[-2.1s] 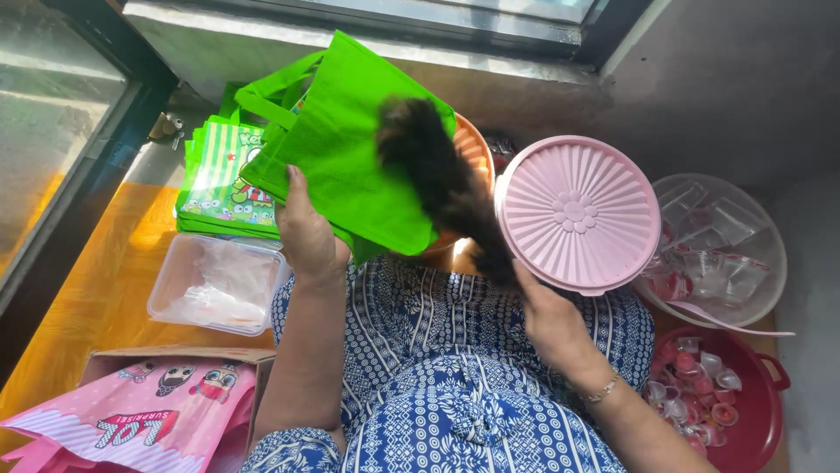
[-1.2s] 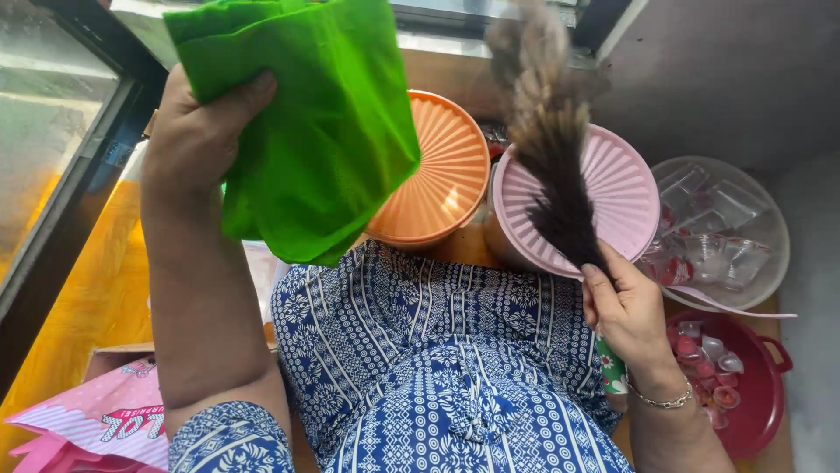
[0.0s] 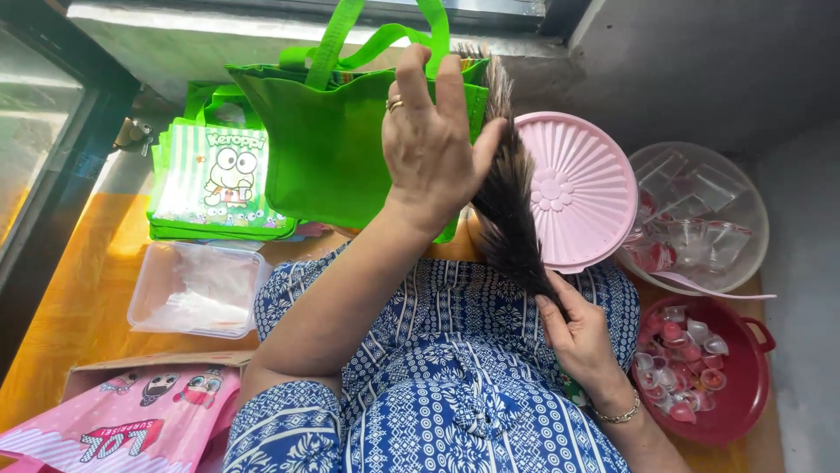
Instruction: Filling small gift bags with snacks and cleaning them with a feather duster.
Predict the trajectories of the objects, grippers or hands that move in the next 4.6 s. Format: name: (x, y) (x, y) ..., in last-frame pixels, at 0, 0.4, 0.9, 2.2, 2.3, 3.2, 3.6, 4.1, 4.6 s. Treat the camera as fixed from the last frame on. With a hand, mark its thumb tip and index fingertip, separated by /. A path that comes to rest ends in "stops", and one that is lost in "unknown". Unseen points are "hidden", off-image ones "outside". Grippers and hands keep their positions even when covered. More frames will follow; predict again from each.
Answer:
green Keroppi gift bag bunch: (352, 145) (346, 129) (339, 131) (325, 146) (325, 139) (350, 168) (352, 132) (363, 124) (386, 133)
feather duster: (509, 204) (581, 165) (527, 232) (490, 232) (505, 216) (457, 130) (458, 140) (374, 148) (515, 153)
left hand: (501, 120)/(452, 63) (386, 124)/(382, 101) (347, 131)/(346, 119) (419, 203)/(352, 163) (393, 210)/(346, 161) (377, 258)/(316, 216) (368, 235)/(356, 183) (380, 242)/(389, 231) (365, 194)/(368, 205)
right hand: (539, 303)/(541, 262) (582, 310)/(592, 282) (592, 347)/(586, 309) (550, 303)/(534, 273) (561, 297)/(558, 261) (438, 230)/(433, 243) (429, 221)/(428, 229) (381, 248)/(377, 254) (470, 252)/(463, 273)

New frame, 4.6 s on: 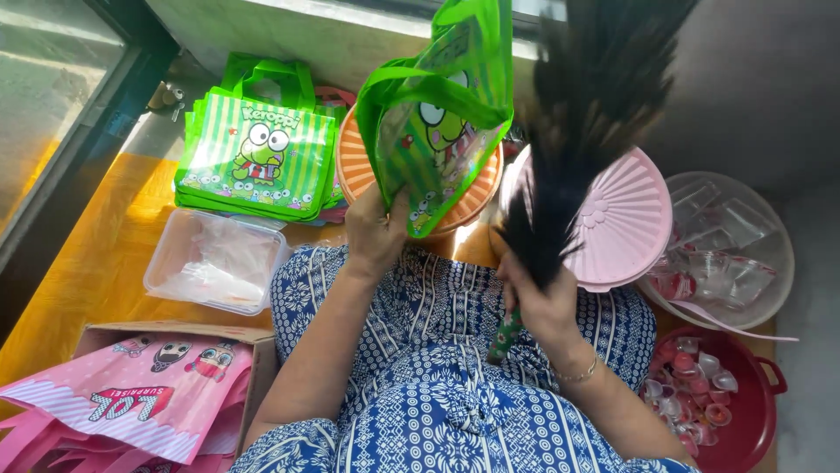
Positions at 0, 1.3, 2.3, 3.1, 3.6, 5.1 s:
green Keroppi gift bag bunch: (436, 129) (398, 135) (407, 125) (386, 134) (387, 142) (404, 146)
feather duster: (567, 164) (454, 141) (393, 152) (468, 153) (446, 146) (450, 157)
left hand: (406, 188)/(407, 198) (358, 189)/(360, 188) (347, 177)/(370, 164) (356, 158)/(352, 136) (354, 142)/(325, 125) (408, 85)/(361, 94)
right hand: (507, 258)/(496, 279) (509, 274)/(518, 242) (479, 304)/(479, 261) (494, 306)/(492, 267) (496, 320)/(497, 275) (504, 332)/(509, 290)

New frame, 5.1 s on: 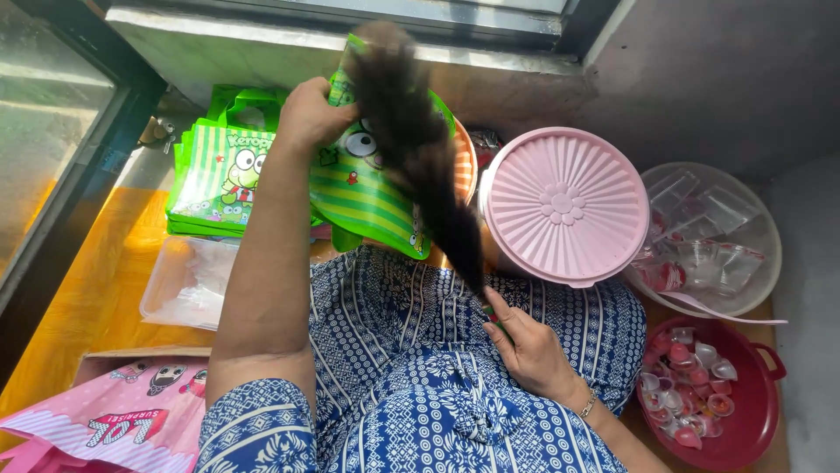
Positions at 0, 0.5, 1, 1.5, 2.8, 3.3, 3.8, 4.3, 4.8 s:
green Keroppi gift bag bunch: (378, 158) (376, 151) (384, 147) (380, 149) (362, 108) (344, 124) (344, 153) (347, 142) (369, 161)
feather duster: (423, 164) (464, 163) (470, 161) (468, 164) (470, 197) (501, 184) (533, 165) (393, 197) (377, 177)
left hand: (377, 99)/(332, 111) (351, 116)/(325, 126) (380, 100)/(363, 97) (380, 100)/(331, 77) (373, 154)/(369, 149) (380, 170)/(391, 158) (346, 207)/(297, 181) (329, 213)/(325, 225) (371, 221)/(377, 222)
right hand: (488, 331)/(489, 289) (500, 317)/(505, 277) (503, 321)/(510, 280) (504, 323)/(509, 281) (516, 333)/(516, 291) (588, 320)/(589, 282) (609, 276)/(609, 239) (550, 263)/(533, 228) (523, 274)/(509, 237)

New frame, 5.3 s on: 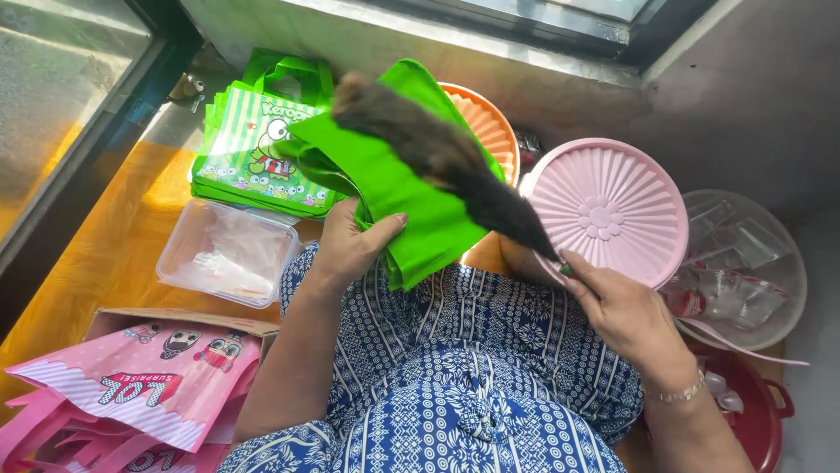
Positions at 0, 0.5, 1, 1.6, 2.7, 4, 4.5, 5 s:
green Keroppi gift bag bunch: (404, 177) (395, 182) (394, 169) (389, 161) (265, 177) (291, 193) (360, 226) (418, 266)
feather duster: (449, 168) (468, 158) (500, 159) (550, 146) (581, 170) (662, 343) (638, 338) (613, 359)
left hand: (403, 217)/(411, 210) (407, 217)/(411, 204) (395, 202)/(358, 178) (377, 203)/(369, 179) (239, 192)/(206, 187) (278, 210)/(252, 190) (367, 233)/(352, 206) (462, 299)/(449, 259)
right hand: (572, 283)/(567, 257) (573, 287)/(569, 252) (590, 296)/(588, 259) (613, 278)/(615, 238) (630, 313)/(640, 277) (647, 368)/(672, 352) (624, 337)/(643, 310) (469, 333)/(480, 282)

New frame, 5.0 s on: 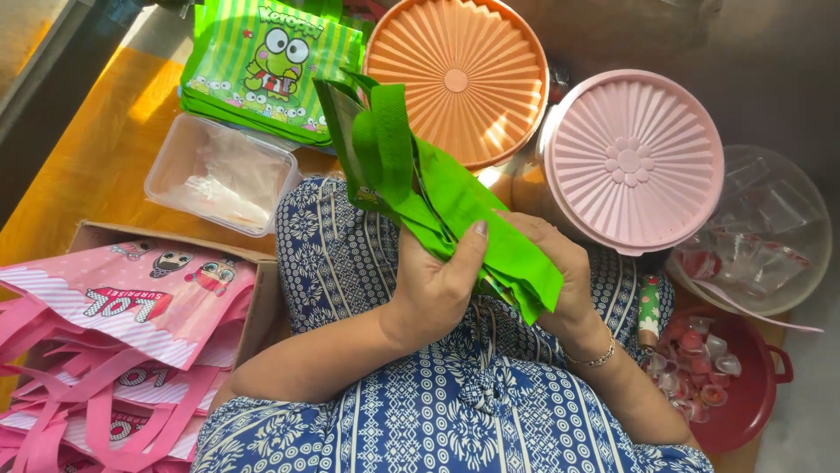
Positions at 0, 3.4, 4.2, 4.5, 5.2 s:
green Keroppi gift bag bunch: (433, 197) outside outside (6, 359) (78, 348)
left hand: (481, 233)/(471, 186) outside outside (22, 404)/outside outside
right hand: (480, 275)/(498, 222) (213, 361)/(181, 330) (164, 307)/(170, 192) (215, 310)/(188, 299) (255, 322)/(217, 294)

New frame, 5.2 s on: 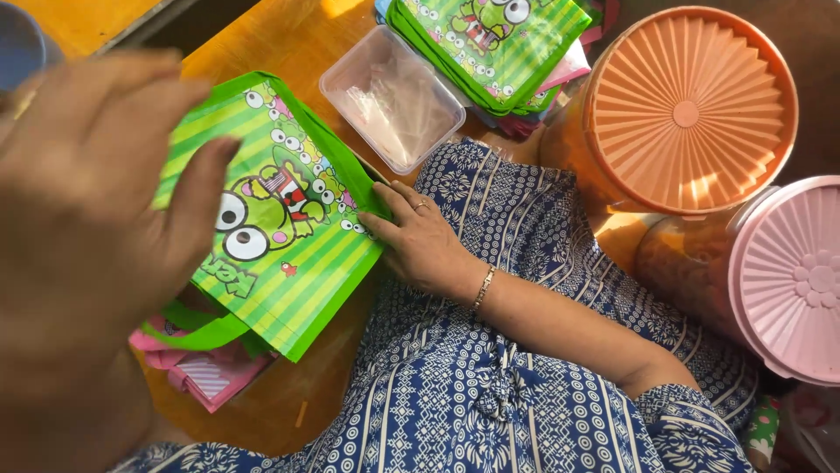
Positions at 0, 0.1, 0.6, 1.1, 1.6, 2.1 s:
green Keroppi gift bag bunch: (269, 217) (265, 227) (261, 246) (284, 226) (374, 227) (374, 227)
left hand: (229, 131)/(200, 87) (298, 94)/(281, 49) (258, 138)/(238, 147) (295, 118)/(261, 107) (500, 165)/(478, 140) unknown
right hand: (378, 256)/(360, 215) (378, 258)/(361, 218) (374, 245)/(355, 206) (374, 257)/(368, 202) (444, 256)/(445, 210) (636, 313)/(644, 285)

